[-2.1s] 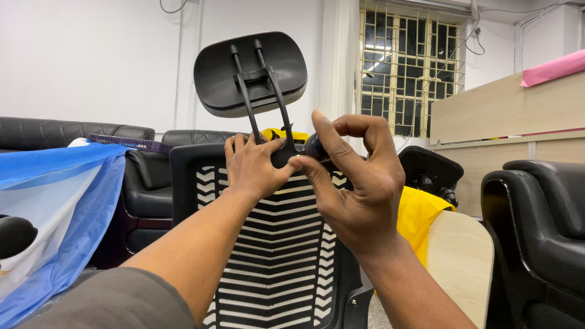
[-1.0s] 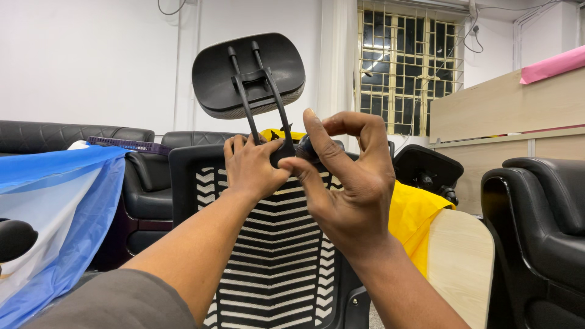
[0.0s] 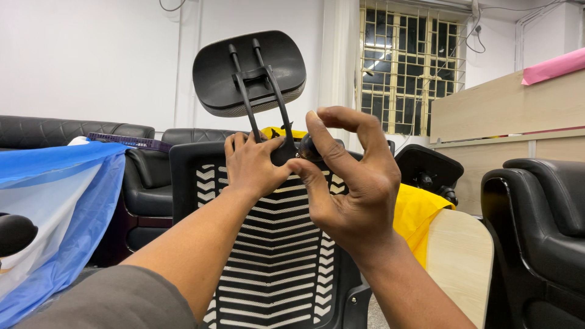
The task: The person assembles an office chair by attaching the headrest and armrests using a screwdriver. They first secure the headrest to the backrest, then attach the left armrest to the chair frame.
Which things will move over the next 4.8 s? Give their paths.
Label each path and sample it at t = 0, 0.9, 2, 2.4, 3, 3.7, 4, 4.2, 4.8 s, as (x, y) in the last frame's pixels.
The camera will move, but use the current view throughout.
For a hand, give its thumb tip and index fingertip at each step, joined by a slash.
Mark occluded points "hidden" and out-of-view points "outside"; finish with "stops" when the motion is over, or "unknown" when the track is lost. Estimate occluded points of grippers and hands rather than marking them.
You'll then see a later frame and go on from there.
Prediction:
black-handled screwdriver: (309, 147) (307, 141) (310, 137) (310, 135) (309, 134) (309, 137) (313, 138) (313, 136) (316, 141)
right hand: (297, 162)/(307, 118) (313, 150)/(307, 108) (326, 148)/(312, 98) (321, 144)/(313, 95) (301, 137)/(306, 92) (295, 147)/(308, 101) (301, 150)/(317, 101) (310, 141)/(314, 93) (296, 157)/(317, 108)

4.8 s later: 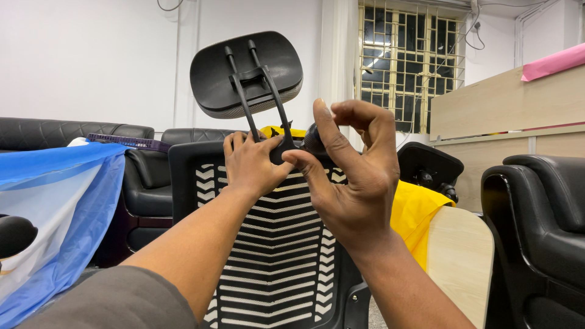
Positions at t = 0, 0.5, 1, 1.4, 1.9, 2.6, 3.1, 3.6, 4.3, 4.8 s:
black chair headrest with bracket: (251, 90) (251, 89) (251, 89) (251, 90) (250, 89) (250, 89) (250, 89) (251, 87) (251, 94) (252, 110)
black-handled screwdriver: (314, 140) (307, 141) (344, 159) (346, 221) (338, 215) (336, 212) (337, 211) (335, 216) (323, 239) (335, 249)
small metal screw: hidden hidden (298, 153) hidden hidden hidden hidden hidden (304, 164) (316, 170)
left hand: (299, 159)/(281, 138) (301, 161)/(280, 141) (305, 162)/(279, 141) (299, 158)/(280, 141) (291, 158)/(281, 140) (294, 158)/(281, 141) (294, 163)/(281, 141) (299, 161)/(282, 139) (293, 175)/(280, 140) (288, 176)/(280, 137)
right hand: (294, 156)/(315, 106) (301, 147)/(305, 105) (342, 131)/(333, 118) (295, 151)/(304, 153) (289, 155)/(303, 160) (291, 153)/(305, 163) (294, 154)/(307, 164) (297, 153)/(308, 160) (311, 168)/(309, 182) (324, 174)/(321, 189)

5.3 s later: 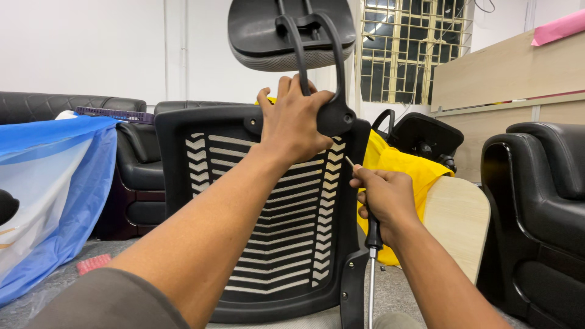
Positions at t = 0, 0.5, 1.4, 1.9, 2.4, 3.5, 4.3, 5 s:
black chair headrest with bracket: (299, 50) (394, 96) (462, 242) (469, 271) (491, 286) outside outside outside
black-handled screwdriver: (374, 249) (459, 307) outside outside outside outside outside outside
small metal screw: (350, 162) (428, 215) outside outside outside stops
left hand: (326, 144)/(330, 100) (404, 187)/(416, 142) outside/(480, 302) outside outside outside outside outside
right hand: (356, 168)/(353, 181) (434, 223)/(429, 233) outside outside outside outside outside outside

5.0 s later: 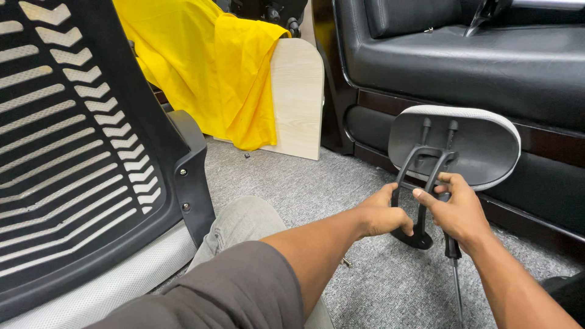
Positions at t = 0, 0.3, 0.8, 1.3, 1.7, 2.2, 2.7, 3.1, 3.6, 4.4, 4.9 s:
black chair headrest with bracket: (447, 162) (443, 167) (395, 171) stops
black-handled screwdriver: (452, 252) (440, 242) (377, 193) (283, 205) (207, 221) (149, 205) (148, 217) (146, 216) (123, 228) (24, 282) (1, 306)
black mesh-back office chair: (59, 146) (59, 146) (59, 146) (59, 146) (59, 146) (59, 146) (59, 146) (16, 181) (65, 172) (56, 169) (47, 172)
left hand: (408, 232)/(392, 185) (408, 227)/(401, 191) (369, 201)/(368, 206) (268, 209)/(260, 202) (145, 206)/(153, 213) outside outside outside outside (4, 293)/outside outside
right hand: (416, 195)/(434, 181) (436, 189)/(449, 171) (407, 148)/(405, 137) (292, 201)/(305, 201) (221, 232)/(227, 228) (158, 220)/(174, 230) (157, 233)/(175, 238) (156, 232)/(175, 239) (130, 245)/(155, 248) (47, 311)/(67, 290) outside/(46, 307)

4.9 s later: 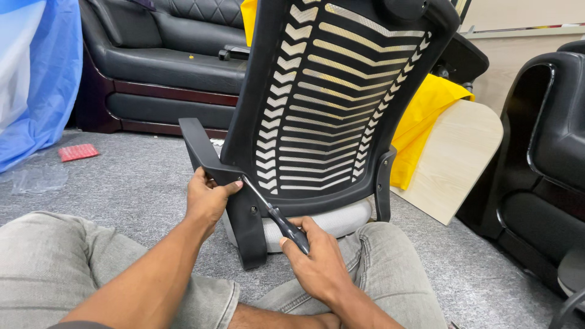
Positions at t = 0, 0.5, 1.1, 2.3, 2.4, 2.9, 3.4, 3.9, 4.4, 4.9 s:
black-handled screwdriver: (274, 213) (269, 213) (265, 218) (270, 199) (271, 200) (269, 200) (269, 202) (263, 207) (268, 204) (270, 202)
black mesh-back office chair: (318, 143) (317, 141) (318, 140) (306, 145) stops
right hand: (284, 241)/(288, 228) (280, 240)/(283, 227) (264, 245)/(265, 229) (282, 222)/(277, 217) (280, 221)/(276, 218) (282, 203)/(276, 208) (279, 213)/(276, 200) (267, 222)/(270, 208) (276, 224)/(276, 205) (275, 209)/(278, 215)

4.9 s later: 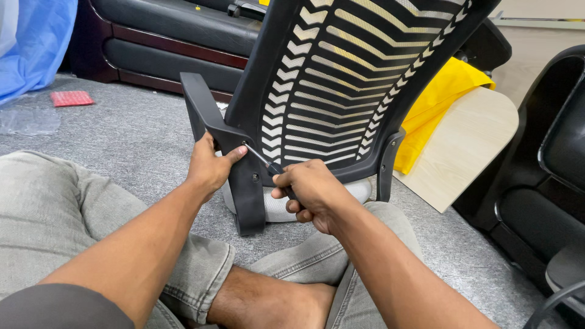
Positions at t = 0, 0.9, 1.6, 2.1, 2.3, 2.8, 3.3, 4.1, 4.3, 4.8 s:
right hand: (279, 177)/(282, 184) (285, 163)/(279, 170) (283, 164)/(279, 172) (281, 166)/(277, 169) (286, 163)/(281, 172) (281, 168)/(278, 162) (289, 173)/(282, 174) (276, 183)/(272, 171) (281, 176)/(275, 170) (272, 192)/(274, 173)

